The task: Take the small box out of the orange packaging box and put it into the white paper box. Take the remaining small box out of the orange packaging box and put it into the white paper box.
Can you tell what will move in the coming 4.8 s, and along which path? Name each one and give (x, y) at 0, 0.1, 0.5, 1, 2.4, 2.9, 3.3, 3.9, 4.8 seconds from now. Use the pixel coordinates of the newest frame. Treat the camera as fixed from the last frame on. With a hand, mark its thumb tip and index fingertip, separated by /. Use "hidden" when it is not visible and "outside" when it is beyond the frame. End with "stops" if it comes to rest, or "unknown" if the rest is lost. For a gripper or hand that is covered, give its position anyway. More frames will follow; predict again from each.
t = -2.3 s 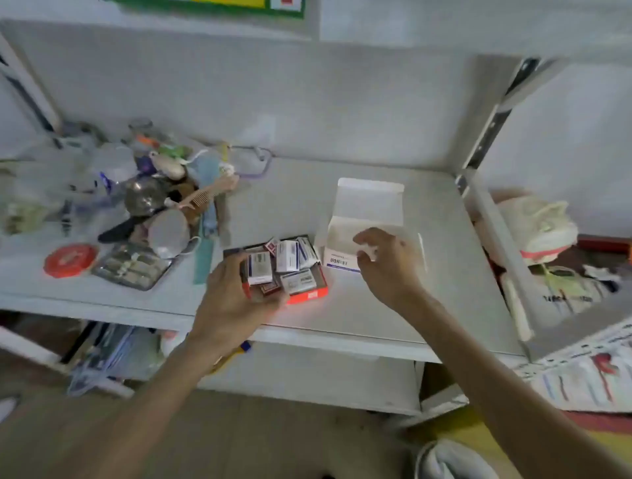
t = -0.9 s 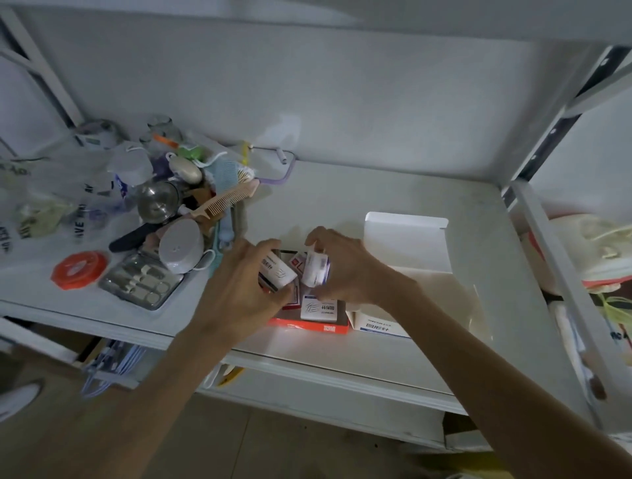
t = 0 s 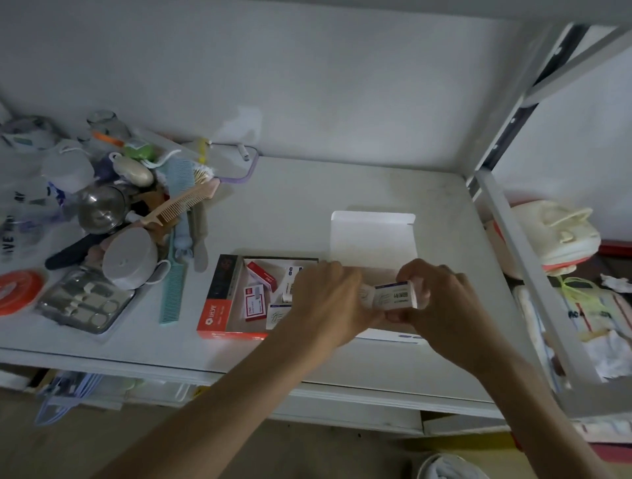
small white and blue box: (366, 295) (364, 302) (348, 312) stops
small white and blue box: (394, 295) (393, 301) (392, 314) (389, 315) (386, 319) stops
small white and blue box: (291, 282) (291, 282) (291, 282) (291, 282) (291, 282) (291, 288) (327, 255) (409, 290) (416, 288)
small white and blue box: (278, 315) (278, 315) (278, 315) (278, 315) (278, 315) (285, 318) (284, 312) (338, 282) (363, 279)
left hand: (387, 304)/(352, 284) (390, 302)/(348, 294) (354, 340)/(351, 284) (359, 334)/(351, 290) (271, 301)/(274, 292) (295, 332)/(292, 314) (292, 331)/(286, 304) (351, 289)/(352, 271) (374, 268)/(367, 256)
right hand: (385, 317)/(398, 283) (376, 325)/(394, 292) (400, 324)/(391, 300) (393, 327)/(381, 306) (381, 266)/(353, 261) (301, 285)/(276, 274) (320, 260)/(321, 247) (406, 306)/(430, 291) (410, 306)/(413, 264)

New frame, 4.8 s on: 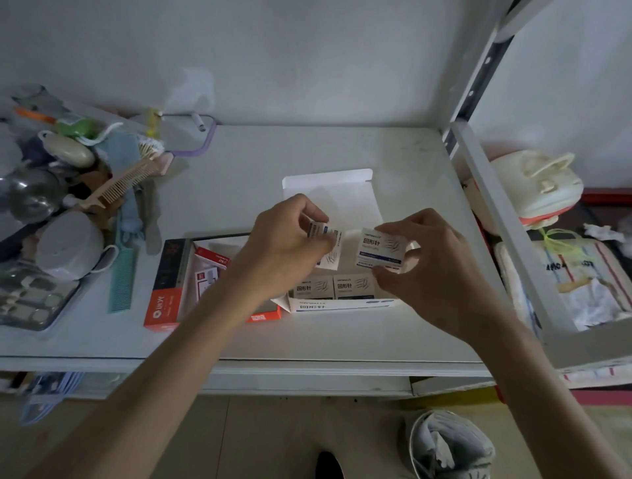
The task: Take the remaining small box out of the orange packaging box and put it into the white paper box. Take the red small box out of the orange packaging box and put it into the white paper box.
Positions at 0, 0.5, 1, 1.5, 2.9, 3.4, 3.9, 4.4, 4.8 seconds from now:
small white and blue box: (381, 250) (356, 248) (356, 257) (358, 260) (348, 263) stops
small white and blue box: (326, 246) (328, 250) (311, 257) (310, 260) hidden hidden hidden (312, 265) (312, 265)
small red box: (212, 257) (212, 257) (212, 257) (212, 257) (206, 257) (225, 274) (228, 285) (226, 299) (216, 295)
small red box: (206, 282) (206, 282) (206, 282) (206, 282) (206, 282) (183, 297) (193, 302) (192, 303) (192, 298)
orange packaging box: (214, 281) (214, 281) (214, 281) (214, 281) (214, 281) (205, 293) (209, 284) (213, 283) (219, 276)
left hand: (333, 232)/(326, 220) (329, 256)/(322, 221) (317, 264)/(302, 242) (312, 270)/(299, 246) (203, 290)/(200, 280) (200, 337)/(199, 280) (206, 334)/(200, 285) (211, 332)/(211, 284) (216, 327)/(209, 282)
right hand: (375, 269)/(377, 224) (364, 264)/(355, 230) (369, 278)/(346, 250) (360, 264)/(349, 246) (220, 272)/(217, 262) (235, 259)/(235, 252) (222, 305)/(220, 280) (219, 298)/(222, 284) (218, 286)/(212, 281)

